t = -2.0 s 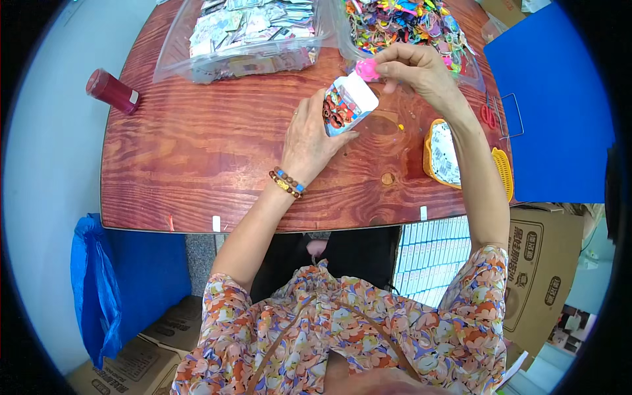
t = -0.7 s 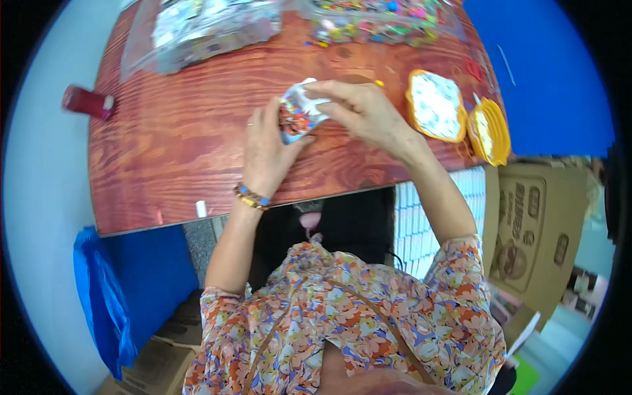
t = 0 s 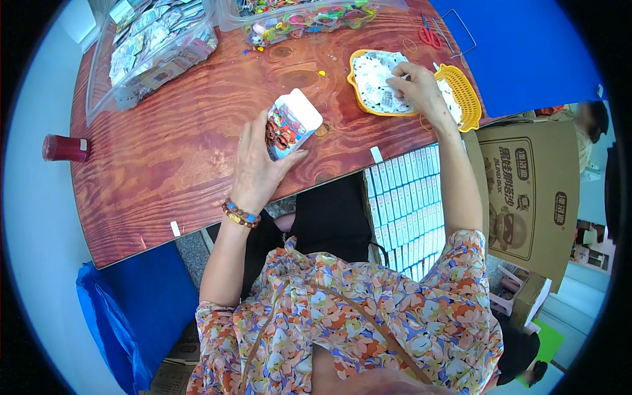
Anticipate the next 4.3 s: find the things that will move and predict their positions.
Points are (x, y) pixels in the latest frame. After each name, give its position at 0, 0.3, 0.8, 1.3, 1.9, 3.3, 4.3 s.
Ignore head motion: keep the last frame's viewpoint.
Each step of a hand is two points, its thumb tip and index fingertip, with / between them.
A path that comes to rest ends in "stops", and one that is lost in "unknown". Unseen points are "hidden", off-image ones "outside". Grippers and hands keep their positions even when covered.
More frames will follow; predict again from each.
blue cartoon-printed small box: (288, 126) (314, 122) (322, 124) (331, 121) (323, 123) (333, 123) (311, 122)
small white sachet: hidden hidden (400, 86) (386, 82) (387, 103) (361, 108) hidden
left hand: (300, 153)/(266, 111) (317, 149)/(291, 103) (324, 151)/(302, 106) (332, 150)/(310, 103) (324, 150)/(301, 109) (333, 151)/(311, 108) (324, 149)/(292, 107)
right hand: (392, 83)/(396, 86) (400, 78)/(401, 80) (397, 81)/(393, 76) (391, 83)/(385, 75) (392, 107)/(396, 102) (369, 95)/(357, 72) (461, 91)/(462, 94)

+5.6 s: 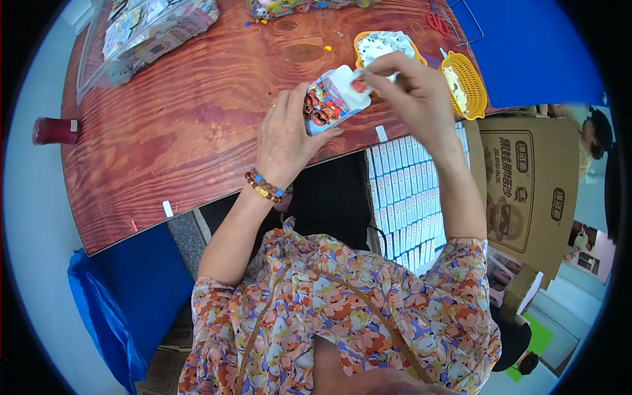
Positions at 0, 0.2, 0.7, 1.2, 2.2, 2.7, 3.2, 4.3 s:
blue cartoon-printed small box: (331, 101) (313, 103) (303, 90) (292, 123) (291, 142) (297, 145) (302, 142) (445, 248)
left hand: (334, 131)/(311, 87) (323, 129)/(295, 85) (315, 112)/(275, 80) (283, 127)/(274, 94) (285, 140)/(270, 106) (294, 142)/(283, 109) (293, 137)/(294, 108) (314, 163)/(323, 137)
right hand: (377, 75)/(373, 70) (330, 80)/(320, 66) (312, 109)/(313, 85) (314, 104)/(302, 97) (307, 117)/(290, 108) (315, 131)/(294, 114) (328, 129)/(312, 113) (440, 251)/(447, 250)

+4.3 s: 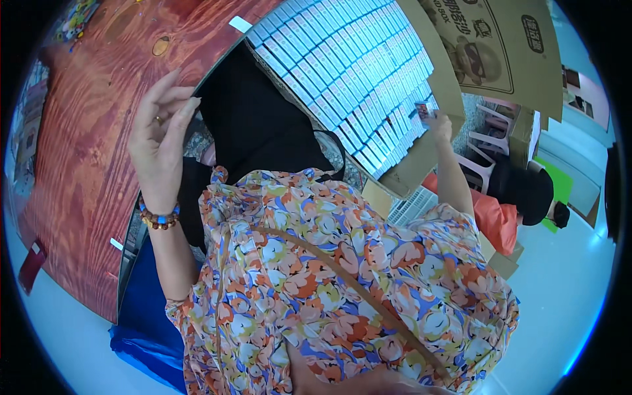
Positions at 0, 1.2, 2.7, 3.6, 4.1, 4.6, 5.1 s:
stack of flat blue printed cartons: hidden hidden hidden hidden (200, 364) (188, 363) (136, 283)
left hand: (187, 107)/(179, 73) (197, 112)/(187, 89) unknown
right hand: (421, 117)/(429, 113) (391, 118)/(396, 105) (166, 114)/(158, 120) (156, 92)/(153, 94) (153, 86)/(151, 85) (154, 92)/(150, 93) (143, 275)/(134, 278)

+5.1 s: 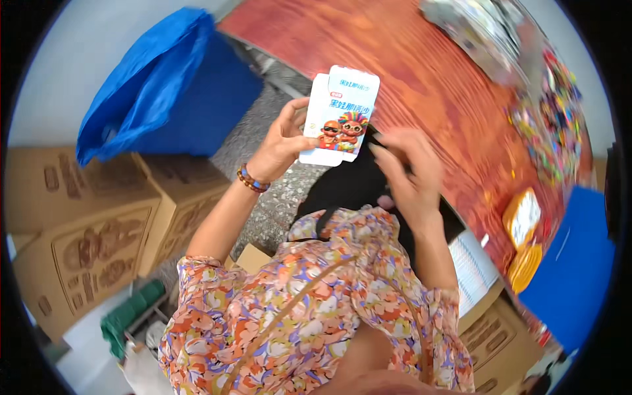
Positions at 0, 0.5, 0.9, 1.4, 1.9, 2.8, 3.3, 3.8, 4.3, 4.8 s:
stack of flat blue printed cartons: (340, 117) (432, 141) (432, 135) (426, 130) (418, 107) (400, 178) (392, 183) (418, 111) (450, 164) (446, 145)
thin rubber band: hidden (430, 154) (436, 149) (434, 155) (443, 160) (462, 161) hidden hidden hidden hidden
left hand: (318, 140)/(316, 103) (427, 153)/(413, 120) (436, 152)/(413, 124) (431, 133)/(410, 115) (414, 92)/(412, 95) (404, 178)/(404, 153) (388, 184)/(396, 158) (419, 111)/(408, 90) (429, 154)/(451, 162) (411, 129)/(434, 99)
right hand: (381, 154)/(383, 144) (421, 172)/(426, 169) (434, 160)/(440, 158) (444, 160)/(443, 158) (445, 179)/(445, 188) (478, 150)/(470, 159) (503, 176)/(497, 177) (405, 218)/(407, 209) (461, 185)/(439, 178) (454, 157)/(459, 139)

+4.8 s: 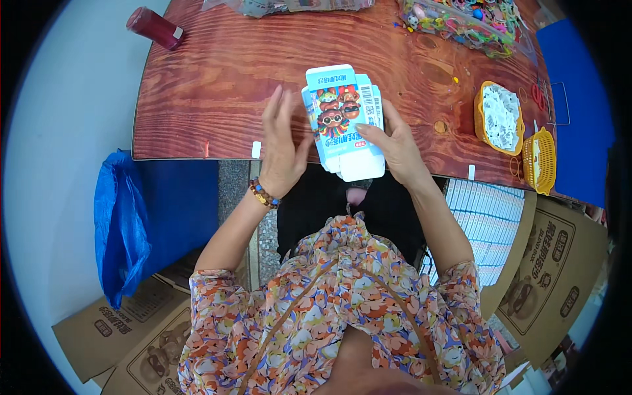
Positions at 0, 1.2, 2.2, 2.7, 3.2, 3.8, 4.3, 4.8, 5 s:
stack of flat blue printed cartons: (345, 121) (346, 142) (323, 133) (317, 78) (325, 55) (324, 42) (350, 48) stops
blue cartoon-printed small box: hidden hidden hidden hidden hidden (352, 42) (370, 58) (365, 113) (369, 127)
left hand: (306, 132)/(294, 94) (327, 152)/(314, 110) (311, 116)/(319, 104) (277, 43)/(279, 34) (309, 61)/(285, 41) (328, 49)/(315, 25) (352, 61)/(339, 37) (362, 100)/(378, 104) (364, 111)/(380, 122)
right hand: (358, 128)/(359, 101) (352, 150)/(363, 122) (345, 139)/(334, 92) (326, 83)/(341, 76) (346, 54)/(358, 56) (362, 36)/(366, 42) (395, 63)/(389, 64) (389, 107)/(386, 100) (391, 115)/(396, 99)

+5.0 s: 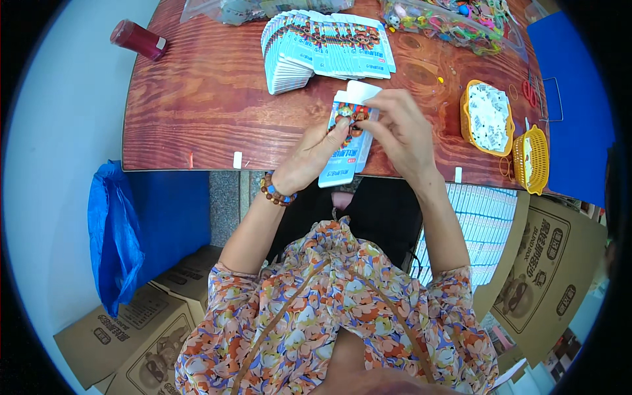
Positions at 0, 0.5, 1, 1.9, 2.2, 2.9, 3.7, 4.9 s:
blue cartoon-printed small box: (348, 134) (349, 162) (348, 164) (355, 149) (352, 143) (344, 147) (347, 157) (348, 170)
left hand: (341, 118)/(359, 128) (337, 132)/(374, 152) (351, 166)/(367, 152) (352, 151)/(348, 120) (345, 146)/(327, 107) (340, 146)/(334, 113) (338, 154)/(339, 125) (344, 163)/(332, 130)
right hand: (370, 121)/(375, 104) (367, 141)/(376, 140) (359, 154)/(362, 161) (358, 144)/(372, 143) (364, 142)/(367, 134) (367, 136)/(365, 110) (370, 145)/(364, 136) (369, 144)/(357, 138)

